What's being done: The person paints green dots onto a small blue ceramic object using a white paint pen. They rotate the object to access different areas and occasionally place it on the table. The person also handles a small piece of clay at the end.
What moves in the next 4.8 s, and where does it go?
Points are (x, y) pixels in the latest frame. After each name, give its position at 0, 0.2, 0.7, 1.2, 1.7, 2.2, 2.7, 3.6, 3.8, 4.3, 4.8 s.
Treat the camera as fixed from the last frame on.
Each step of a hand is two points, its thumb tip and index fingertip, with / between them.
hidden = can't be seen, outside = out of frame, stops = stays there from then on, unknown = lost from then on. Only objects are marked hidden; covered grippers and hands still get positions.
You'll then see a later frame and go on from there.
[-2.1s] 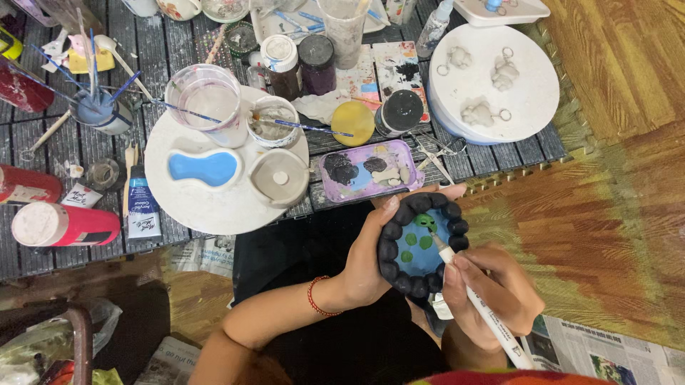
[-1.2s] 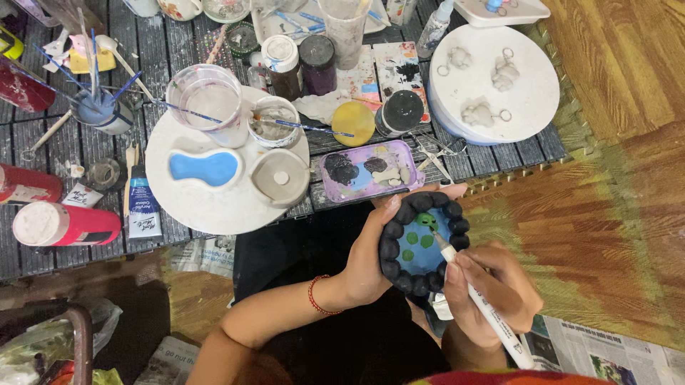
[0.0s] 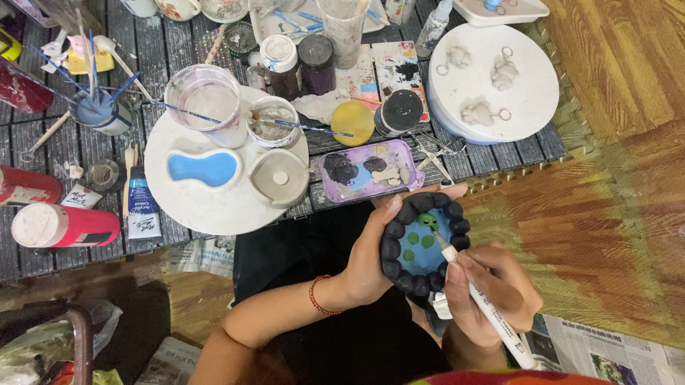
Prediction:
black-rimmed blue clay pond dish: (425, 244) (425, 244) (424, 243) (425, 242) (423, 242) (394, 223) (391, 225) (401, 233) (404, 235) (408, 240) (408, 243)
white paint marker with black end: (486, 306) (486, 306) (486, 305) (487, 305) (488, 307) (526, 298) (478, 264) (487, 273) (487, 275) (489, 284) (504, 266)
left hand: (394, 194)/(452, 193) (394, 195)/(452, 193) (394, 195)/(453, 192) (394, 194)/(453, 193) (394, 193)/(454, 192) (376, 177)/(443, 181) (376, 181)/(448, 190) (380, 191)/(425, 208) (384, 193)/(424, 209) (388, 197)/(428, 211) (387, 198)/(430, 211)
right hand: (449, 262)/(459, 261) (449, 262)/(459, 261) (447, 259)/(463, 258) (451, 260)/(459, 257) (455, 265)/(464, 264) (493, 256)/(522, 261) (463, 235)/(476, 231) (471, 250)/(436, 185) (468, 253)/(440, 195) (460, 255)/(441, 205) (485, 248)/(429, 198)

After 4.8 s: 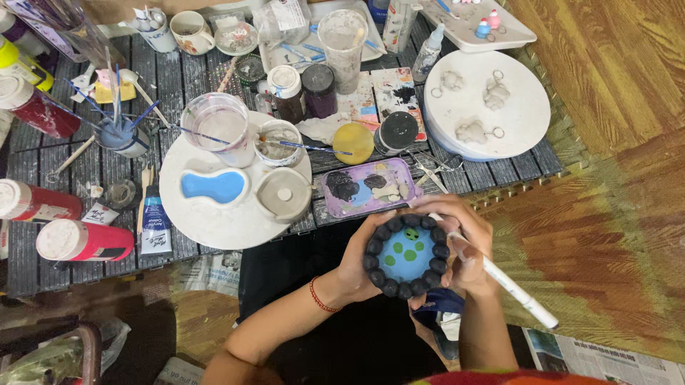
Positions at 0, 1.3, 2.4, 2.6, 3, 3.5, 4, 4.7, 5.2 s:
black-rimmed blue clay pond dish: (407, 256) (395, 171) outside outside outside outside outside (387, 150) (328, 203)
white paint marker with black end: (499, 276) (479, 177) outside outside outside hidden hidden hidden hidden
white paint marker with teal end: hidden hidden hidden hidden hidden hidden outside (503, 97) (404, 172)
small teal-tipped marker cap: hidden hidden hidden hidden hidden hidden hidden (431, 107) (333, 149)
left hand: (386, 213)/(427, 225) (374, 137)/(421, 141) outside outside outside outside outside (357, 113)/(420, 115) (289, 173)/(350, 153)
right hand: (477, 257)/(426, 213) (462, 153)/(467, 156) outside outside outside outside outside (602, 72)/(620, 71) (460, 190)/(478, 180)

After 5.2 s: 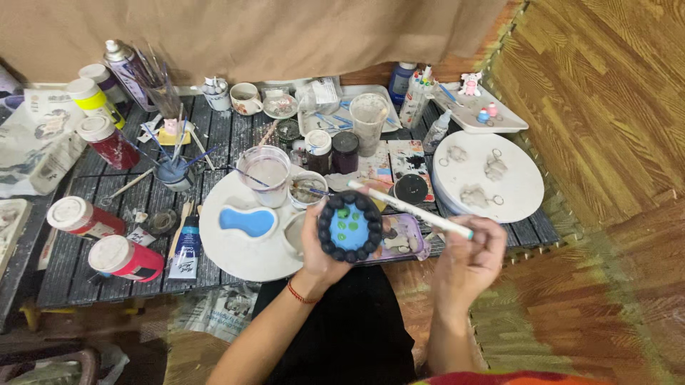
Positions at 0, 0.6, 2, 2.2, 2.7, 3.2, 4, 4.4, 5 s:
black-rimmed blue clay pond dish: (349, 227) (351, 254) (360, 283) (342, 290) (340, 301) (337, 299) (371, 282) (374, 289) (366, 257)
white paint marker with teal end: (412, 210) (437, 229) (434, 253) (450, 264) (450, 302) (437, 260) (414, 278) (416, 281) (419, 285)
small teal-tipped marker cap: (356, 186) (382, 231) (397, 258) (393, 262) (413, 263) (447, 231) (408, 254) (407, 258) hidden
left hand: (321, 198)/(371, 188) (321, 224)/(375, 222) (335, 245)/(381, 246) (317, 253)/(365, 261) (319, 266)/(360, 275) (317, 259)/(361, 270) (350, 255)/(395, 260) (357, 258)/(386, 265) (346, 229)/(388, 229)
right hand: (457, 226)/(473, 220) (461, 235)/(462, 220) (433, 248)/(416, 252) (462, 264)/(440, 267) (454, 319)/(443, 315) (427, 274)/(419, 262) (411, 263)/(401, 254) (410, 267)/(399, 254) (422, 274)/(420, 275)

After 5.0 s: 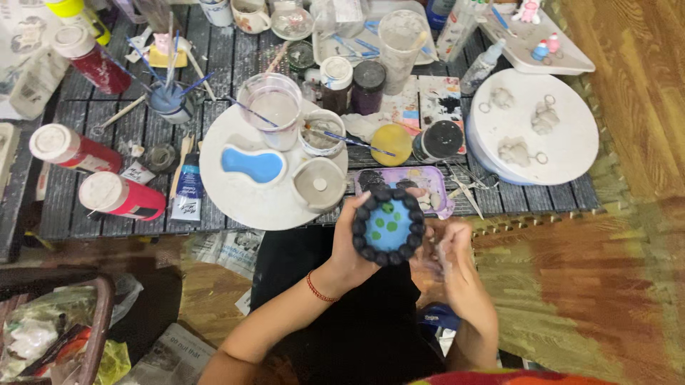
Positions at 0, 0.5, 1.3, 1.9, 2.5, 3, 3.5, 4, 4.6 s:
black-rimmed blue clay pond dish: (387, 225) (384, 221) (402, 255) (413, 273) (410, 262) (416, 252) stops
white paint marker with teal end: (441, 255) (481, 283) (506, 322) (504, 312) (456, 308) (442, 301) stops
left hand: (366, 191)/(416, 194) (355, 184)/(413, 184) (376, 208)/(442, 227) (386, 226)/(450, 226) (391, 214)/(456, 235) (396, 204)/(461, 222) stops
right hand: (447, 243)/(443, 244) (498, 263)/(499, 253) (477, 314)/(511, 306) (498, 328)/(487, 302) (464, 311)/(457, 312) (427, 293)/(439, 290) (422, 293)/(434, 287) (425, 286)/(442, 285) (423, 287)/(442, 284)

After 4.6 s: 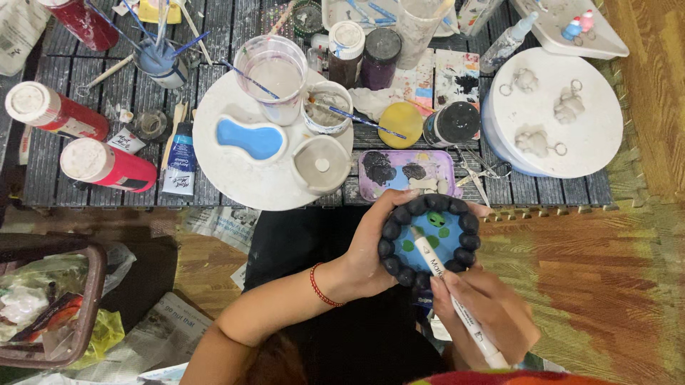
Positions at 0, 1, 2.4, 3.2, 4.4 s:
black-rimmed blue clay pond dish: (429, 240) (427, 239) (425, 245) (403, 227) (410, 249)
white paint marker with teal end: (457, 298) (462, 298) (509, 318) (497, 270) (508, 320)
left hand: (411, 190)/(475, 213) (411, 189)/(472, 215) (410, 196)/(474, 219) (380, 185)/(436, 201) (388, 218)/(443, 227)
right hand: (432, 280)/(453, 279) (434, 273)/(454, 272) (506, 322)/(505, 309) (477, 260)/(486, 250) (468, 313)/(467, 297)

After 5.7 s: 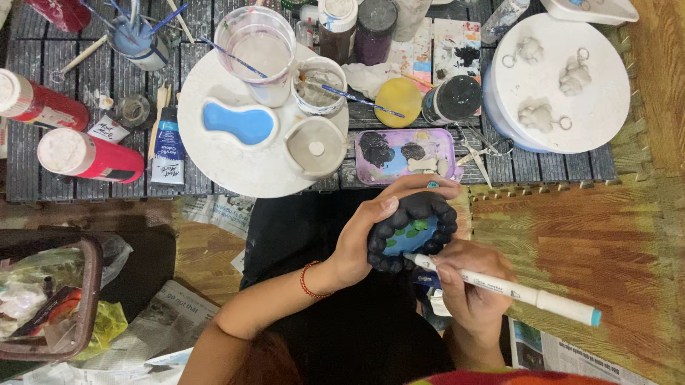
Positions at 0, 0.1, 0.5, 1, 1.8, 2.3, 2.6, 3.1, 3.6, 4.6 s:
white paint marker with teal end: (501, 287) (509, 289) (504, 290) (504, 288) (506, 276) (499, 273) (501, 271) (495, 303) (490, 288) (526, 285)
left hand: (391, 200)/(440, 183) (391, 201)/(439, 184) (390, 202)/(439, 183) (389, 201)/(438, 182) (397, 221)/(446, 196) (395, 217)/(444, 193) (395, 218)/(443, 193) (385, 229)/(443, 216) (385, 227)/(441, 211) (401, 184)/(455, 200)
right hand: (439, 265)/(448, 262) (450, 263)/(457, 262) (442, 268)/(453, 268) (444, 267)/(456, 267) (445, 256)/(453, 255) (436, 254)/(445, 255) (440, 250)/(447, 255) (429, 275)/(438, 275) (425, 259)/(433, 263) (498, 273)/(504, 259)

